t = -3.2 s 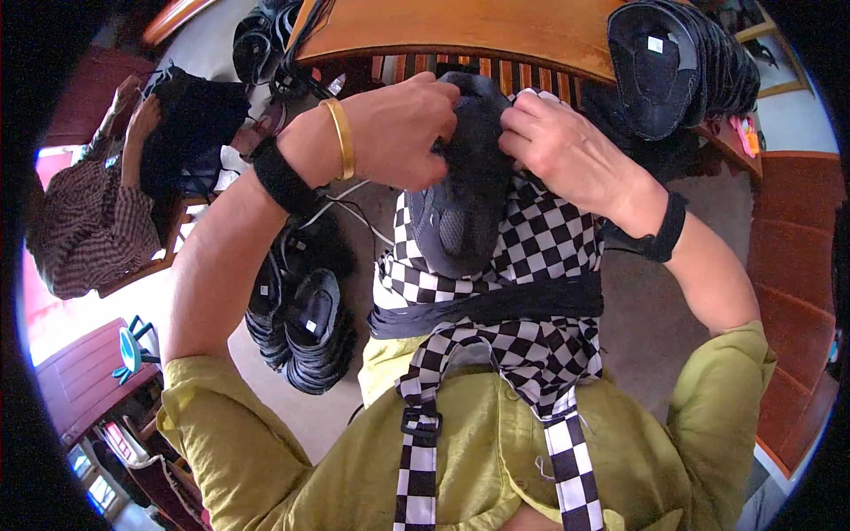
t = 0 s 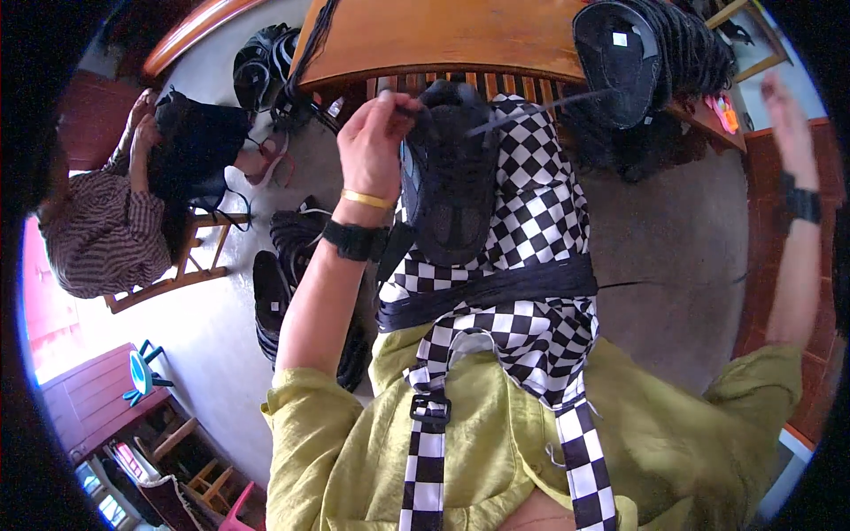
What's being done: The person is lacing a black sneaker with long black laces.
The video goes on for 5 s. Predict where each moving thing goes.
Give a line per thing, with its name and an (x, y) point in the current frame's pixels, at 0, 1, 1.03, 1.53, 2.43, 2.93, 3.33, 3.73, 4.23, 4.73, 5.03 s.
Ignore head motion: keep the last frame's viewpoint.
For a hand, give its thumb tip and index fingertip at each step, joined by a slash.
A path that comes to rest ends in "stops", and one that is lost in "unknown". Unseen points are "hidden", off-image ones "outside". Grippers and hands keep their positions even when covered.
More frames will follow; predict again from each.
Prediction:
black sneaker: (452, 173) (428, 182) (428, 182) (432, 178) (425, 182) (422, 185) (426, 184) stops
long black shoelace: (467, 139) (430, 166) (429, 166) (437, 161) (420, 167) (420, 182) (418, 177) (428, 179) (430, 175) (421, 166) (428, 169)
left hand: (369, 107)/(389, 110) (406, 171)/(411, 159) (407, 170)/(412, 159) (391, 163)/(386, 140) (317, 202)/(318, 196) (314, 263)/(312, 257) (237, 239)/(235, 234) (225, 257)/(222, 255) (311, 172)/(311, 158) (402, 153)/(390, 151) (396, 156)/(390, 147)
right hand: (749, 85)/(740, 78) (452, 150)/(453, 143) (452, 150)/(453, 143) (486, 151)/(487, 149) (474, 157)/(473, 151) (472, 158)/(465, 142) (466, 148)/(474, 140) (440, 139)/(447, 139) (435, 127)/(432, 121) (428, 144)/(424, 135) (428, 147)/(423, 138)

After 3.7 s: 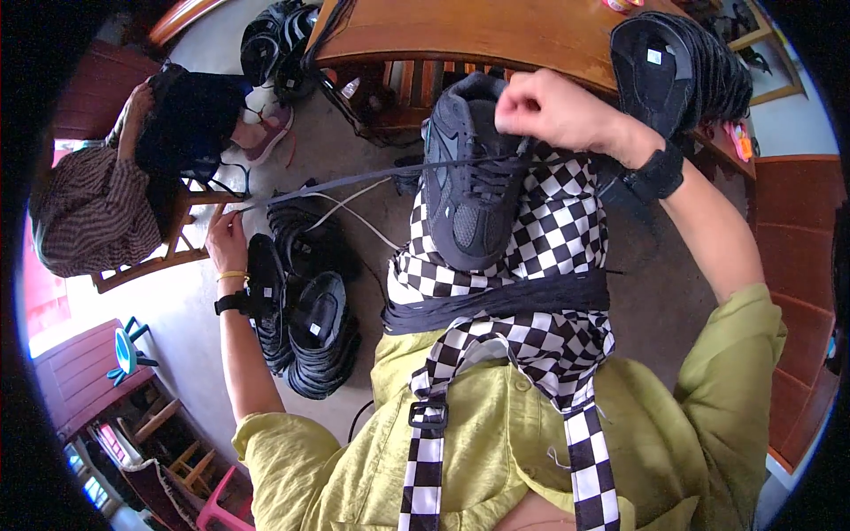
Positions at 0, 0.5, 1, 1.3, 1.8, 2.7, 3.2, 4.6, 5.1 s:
long black shoelace: (465, 163) (479, 163) (474, 153) (482, 158) (465, 148) (502, 123) (501, 116) (521, 105) (485, 148)
left hand: (237, 213)/(235, 210) (349, 136)/(351, 121) (456, 135)/(444, 130) (450, 136)/(446, 126) (458, 137)/(469, 113) (506, 100)/(502, 93) (496, 85)/(496, 88) (482, 54)/(502, 73) (275, 86)/(304, 91)
right hand: (500, 128)/(506, 130) (498, 114)/(494, 107) (485, 131)/(481, 120) (485, 134)/(480, 122) (477, 144)/(473, 133) (525, 82)/(506, 72) (515, 71)/(507, 77) unknown

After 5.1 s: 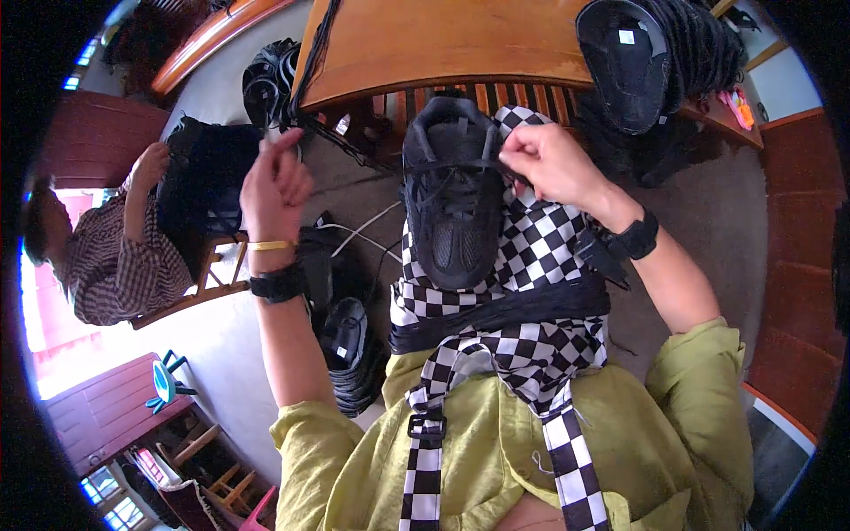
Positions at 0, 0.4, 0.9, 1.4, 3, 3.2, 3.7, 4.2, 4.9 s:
left hand: (258, 145)/(280, 147) (399, 149)/(406, 143) (418, 161)/(416, 166) (421, 148)/(414, 153) (443, 81)/(441, 82) (444, 64)/(441, 69) (412, 87)/(404, 113) (412, 169)/(420, 185) (404, 195)/(407, 173)
right hand: (501, 156)/(505, 167) (505, 156)/(512, 162) (509, 149)/(504, 145) (502, 149)/(498, 143) (458, 69)/(464, 72) (460, 65)/(465, 65) (505, 100)/(513, 117) (516, 150)/(514, 165) (540, 182)/(506, 157)

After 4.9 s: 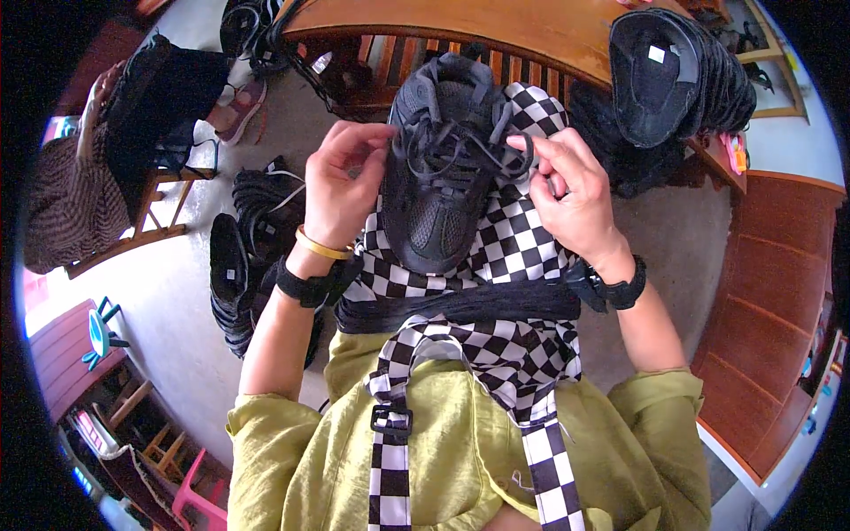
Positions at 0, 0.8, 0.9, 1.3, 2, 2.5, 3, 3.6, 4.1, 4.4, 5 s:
black sneaker: (444, 165) (446, 164) (446, 163) (448, 168) (443, 166) (445, 161) (443, 158) (460, 161) (483, 103) (451, 14) outside
long black shoelace: (454, 149) (460, 142) (459, 141) (463, 149) (459, 128) (466, 111) (461, 108) (472, 138) (518, 98) outside (634, 28)
black sneaker without laces: (374, 156) (374, 156) (374, 156) (374, 156) (374, 156) (374, 156) (374, 156) (374, 156) (374, 156) (374, 156) (239, 63)
left hand: (384, 154)/(393, 129) (405, 143)/(413, 122) (404, 141)/(409, 124) (396, 157)/(414, 127) (450, 89)/(419, 70) (463, 42)/(466, 44) (481, 14)/(486, 33) (411, 26)/(413, 51) (381, 181)/(381, 192) (375, 158)/(380, 158) (236, 85)/(261, 60)
right hand: (540, 172)/(515, 137) (532, 158)/(533, 152) (534, 161)/(536, 154) (527, 175)/(529, 160) (493, 96)/(508, 104) (495, 47)/(493, 55) (496, 30)/(496, 34) (490, 85)/(488, 69) (510, 7)/outside outside outside

